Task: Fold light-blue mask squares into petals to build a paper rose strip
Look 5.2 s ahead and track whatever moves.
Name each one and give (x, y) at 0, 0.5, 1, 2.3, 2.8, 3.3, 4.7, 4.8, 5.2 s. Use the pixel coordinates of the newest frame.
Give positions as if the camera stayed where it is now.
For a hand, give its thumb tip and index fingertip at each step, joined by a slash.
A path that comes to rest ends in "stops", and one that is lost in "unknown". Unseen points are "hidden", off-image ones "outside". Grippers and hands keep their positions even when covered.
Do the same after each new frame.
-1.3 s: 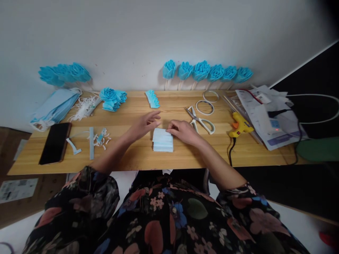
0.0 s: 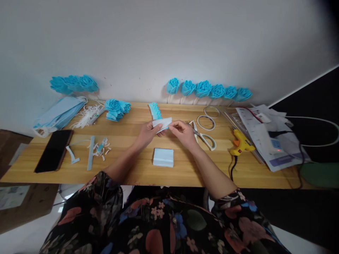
light-blue mask square: (162, 125) (163, 123) (166, 125) (164, 126) (164, 123) (164, 122) (168, 129) stops
left hand: (165, 124)/(164, 127) (164, 127)/(163, 119) (164, 128)/(164, 118) (164, 127)/(162, 130) (164, 125)/(165, 127) (164, 125)/(165, 127) (166, 127)/(165, 130) stops
right hand: (169, 127)/(169, 129) (170, 126)/(170, 122) (167, 130)/(166, 127) (170, 131)/(162, 131) (166, 131)/(164, 131) (167, 128)/(168, 128) (167, 128)/(167, 123) stops

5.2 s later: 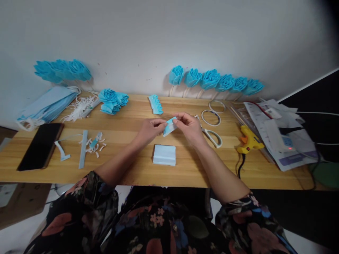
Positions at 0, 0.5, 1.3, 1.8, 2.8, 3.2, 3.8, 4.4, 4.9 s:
left hand: (168, 124)/(168, 127) (168, 124)/(168, 128) (167, 120)/(165, 125) (166, 118)/(164, 122) (170, 120)/(166, 125) (168, 119)/(164, 125) (165, 115)/(164, 123) (169, 121)/(165, 123) (170, 122)/(165, 124)
right hand: (173, 120)/(171, 116) (171, 121)/(171, 120) (172, 125)/(167, 125) (172, 119)/(168, 115) (172, 120)/(175, 126) stops

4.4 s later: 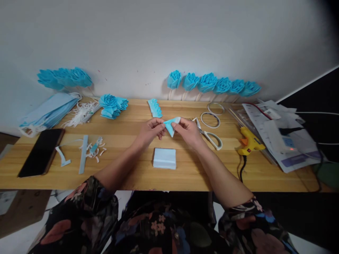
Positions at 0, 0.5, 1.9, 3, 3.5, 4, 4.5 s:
light-blue mask square: (171, 126) (170, 127) (170, 130) (170, 127) (170, 126) (169, 126) (165, 121)
right hand: (171, 123)/(173, 129) (170, 125)/(172, 130) (171, 123)/(172, 126) (170, 125)/(172, 129) (170, 125)/(173, 130) (170, 124)/(172, 129) (171, 127)/(163, 124)

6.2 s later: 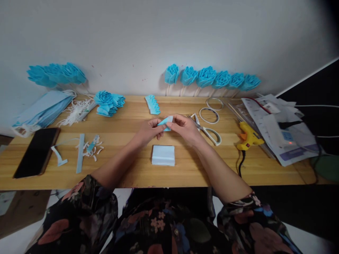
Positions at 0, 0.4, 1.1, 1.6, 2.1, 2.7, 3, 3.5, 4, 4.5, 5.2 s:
right hand: (166, 124)/(165, 121) (168, 123)/(166, 123) (170, 122)/(162, 122) (173, 118)/(166, 110) (168, 123)/(164, 114) (169, 120)/(163, 116) (168, 123)/(163, 116) (168, 124)/(163, 117) (168, 122)/(163, 117) (168, 122)/(164, 117) (186, 109)/(182, 105)

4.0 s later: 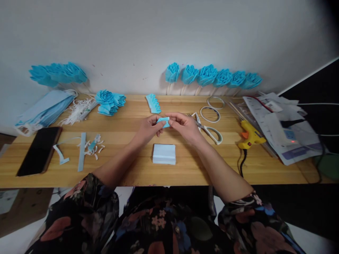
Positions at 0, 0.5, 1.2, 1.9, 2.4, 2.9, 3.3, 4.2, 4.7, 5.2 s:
light-blue mask square: (164, 122) (165, 124) (163, 122) (163, 121) (163, 120) (164, 121) (165, 122) (169, 128) (166, 126) (165, 125)
left hand: (168, 122)/(164, 124) (168, 124)/(164, 126) (167, 122)/(162, 125) (166, 121)/(162, 124) (165, 121)/(162, 124) (165, 121)/(162, 124) (166, 122)/(163, 126) (170, 128)/(167, 131) (170, 125)/(165, 129) (169, 124)/(165, 128)
right hand: (169, 121)/(164, 116) (169, 120)/(165, 116) (187, 108)/(183, 103) (198, 112)/(196, 115) (193, 111)/(192, 115) (193, 113)/(192, 115) (195, 112)/(194, 113) (177, 121)/(176, 125) (172, 126)/(170, 126) (171, 127)/(168, 128)

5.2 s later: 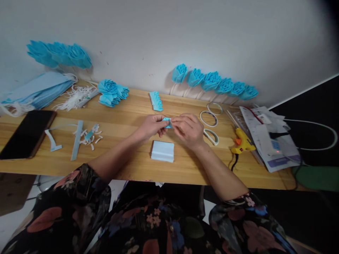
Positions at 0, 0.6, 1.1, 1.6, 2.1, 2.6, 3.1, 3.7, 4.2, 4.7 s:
light-blue mask square: (167, 123) (167, 121) (170, 125) (171, 120) (173, 122) (169, 124) (169, 132) stops
thin white tape roll: (209, 119) (209, 119) (209, 119) (209, 119) (209, 119) (209, 119) (208, 117) (209, 115) (205, 106) (184, 99)
white-handled scissors: (206, 133) (206, 133) (206, 133) (206, 133) (206, 133) (206, 133) (206, 133) (206, 133) (202, 132) (199, 130)
left hand: (171, 122)/(167, 125) (171, 119)/(168, 123) (170, 123)/(166, 127) (173, 125)/(168, 126) (173, 123)/(168, 126) (170, 124)/(167, 122) (167, 119)/(168, 120) (202, 118)/(207, 114) (202, 109)/(202, 113) (185, 92)/(184, 105)
right hand: (173, 125)/(170, 126) (172, 126)/(169, 125) (176, 121)/(173, 112) (176, 120)/(173, 111) (175, 120)/(173, 112) (192, 112)/(188, 106) (216, 125)/(212, 124) (216, 120)/(212, 121) (213, 130)/(209, 128) (201, 134)/(202, 127)

